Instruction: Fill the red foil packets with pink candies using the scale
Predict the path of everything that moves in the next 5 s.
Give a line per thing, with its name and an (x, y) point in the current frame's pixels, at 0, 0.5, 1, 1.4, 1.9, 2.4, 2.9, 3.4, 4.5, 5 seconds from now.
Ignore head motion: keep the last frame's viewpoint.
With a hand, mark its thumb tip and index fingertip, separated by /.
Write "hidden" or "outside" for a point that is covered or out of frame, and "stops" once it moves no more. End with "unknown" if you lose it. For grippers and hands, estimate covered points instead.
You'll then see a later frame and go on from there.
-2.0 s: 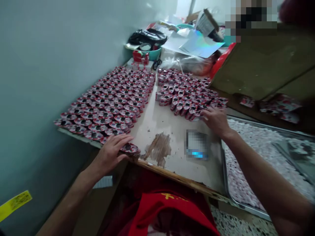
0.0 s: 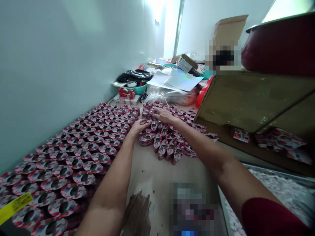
red foil packet: (194, 212) (194, 212) (194, 212) (194, 212) (194, 212) (194, 212) (194, 212) outside (196, 213) outside
bunch of red foil packets: (154, 125) (154, 128) (155, 134) (158, 140) (164, 144) (164, 146) (162, 151) stops
left hand: (151, 123)/(147, 121) (153, 124)/(149, 121) (151, 128)/(146, 126) (153, 136)/(148, 134) (161, 154)/(161, 144) (172, 176)/(188, 174) (175, 192)/(184, 185) (225, 222)/(237, 223) (189, 215)/(181, 193) (166, 210)/(160, 192)
right hand: (154, 115)/(153, 112) (152, 117)/(154, 117) (151, 122)/(153, 124) (152, 128)/(155, 130) (161, 128)/(160, 126) outside outside outside outside (206, 223)/(207, 224)

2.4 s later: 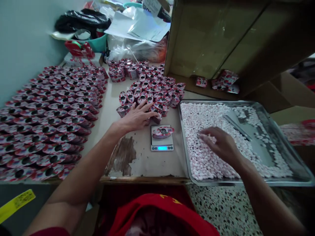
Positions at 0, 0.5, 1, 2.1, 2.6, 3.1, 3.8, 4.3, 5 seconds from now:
red foil packet: (163, 132) (163, 132) (185, 131) (162, 133) (158, 137) stops
left hand: (146, 120)/(158, 116) (147, 126)/(153, 120) (178, 130)/(184, 128) (159, 137)/(153, 127) (139, 133)/(133, 124) (142, 136)/(140, 128) (143, 137)/(140, 127) (144, 137)/(142, 129) (149, 139)/(145, 129)
right hand: (202, 137)/(199, 135) (200, 146)/(196, 145) (203, 132)/(198, 134) (206, 132)/(207, 135) (163, 129)/(166, 132) (157, 131)/(163, 133) (162, 135)/(159, 133) (162, 133)/(161, 133) (163, 132)/(164, 130)

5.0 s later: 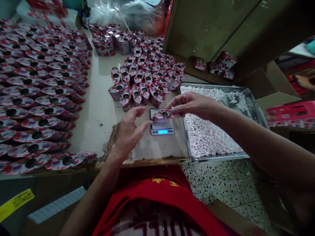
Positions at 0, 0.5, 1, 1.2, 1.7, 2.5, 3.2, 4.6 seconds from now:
red foil packet: (163, 116) (169, 114) (86, 134) (79, 144) (86, 151) (74, 148) stops
red foil packet: (156, 96) (156, 96) (157, 99) (159, 106) (162, 116) (164, 116) (166, 118) (191, 113)
left hand: (150, 122)/(146, 111) (167, 121)/(166, 113) (86, 136)/(92, 127) (75, 147)/(87, 139) (96, 156)/(94, 137) (155, 125)/(152, 112) (161, 120)/(161, 114) (177, 114)/(183, 111)
right hand: (169, 113)/(170, 111) (169, 99)/(165, 100) (162, 97)/(161, 101) (162, 109)/(167, 110) (173, 113)/(179, 114) (203, 117)/(197, 116) (204, 116)/(200, 116) (197, 118)/(196, 113)

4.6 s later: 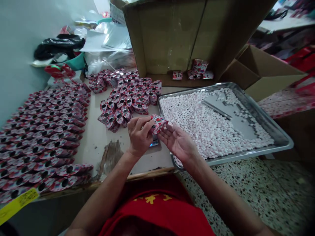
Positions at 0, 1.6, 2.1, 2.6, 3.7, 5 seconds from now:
red foil packet: (158, 124) (137, 131) (141, 132) (89, 150) (79, 159) (79, 159)
red foil packet: hidden hidden hidden (111, 125) (139, 132) (140, 130)
left hand: (151, 127)/(155, 123) (128, 125)/(126, 119) (141, 130)/(139, 121) (88, 151)/(93, 146) (109, 151)/(108, 141) (140, 142)/(135, 128)

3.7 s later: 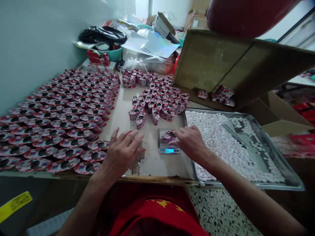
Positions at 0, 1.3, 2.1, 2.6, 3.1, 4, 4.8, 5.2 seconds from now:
red foil packet: (169, 136) (172, 134) (191, 134) (195, 132) (171, 135) (172, 135) (169, 136) (166, 136)
left hand: (142, 147)/(144, 137) (164, 145)/(163, 131) (186, 137)/(189, 132) (191, 138)/(197, 137) (176, 140)/(170, 132) (159, 133)/(158, 127) (159, 142)/(158, 130) (165, 145)/(164, 132)
right hand: (175, 139)/(178, 138) (186, 136)/(183, 135) (200, 139)/(199, 134) (198, 135)/(200, 134) (202, 140)/(201, 134) (194, 130)/(191, 128) (178, 134)/(175, 137) (170, 132)/(167, 135)

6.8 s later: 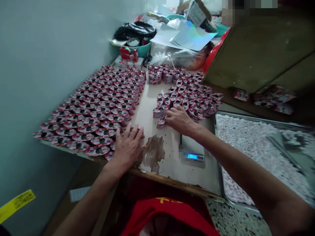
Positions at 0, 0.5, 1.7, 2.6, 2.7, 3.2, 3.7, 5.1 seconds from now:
red foil packet: (150, 128) (140, 133) (136, 131) stops
red foil packet: (162, 122) (195, 139) (197, 137) (214, 139) (208, 136) (138, 120) (135, 125) (145, 125)
red foil packet: (159, 112) (159, 112) (159, 112) (159, 112) (159, 112) (159, 112) (162, 114) (198, 138)
left hand: (141, 141)/(144, 128) (149, 140)/(150, 123) (191, 145)/(190, 128) (208, 141)/(212, 136) (208, 142)/(204, 132) (139, 122)/(140, 117) (143, 129)/(142, 126) (182, 140)/(187, 125)
right hand: (167, 121)/(167, 122) (205, 142)/(205, 140) (241, 155)/(240, 155) (223, 147)/(223, 141) (233, 152)/(231, 145) (182, 125)/(177, 124) (171, 115)/(169, 117) (240, 159)/(240, 158)

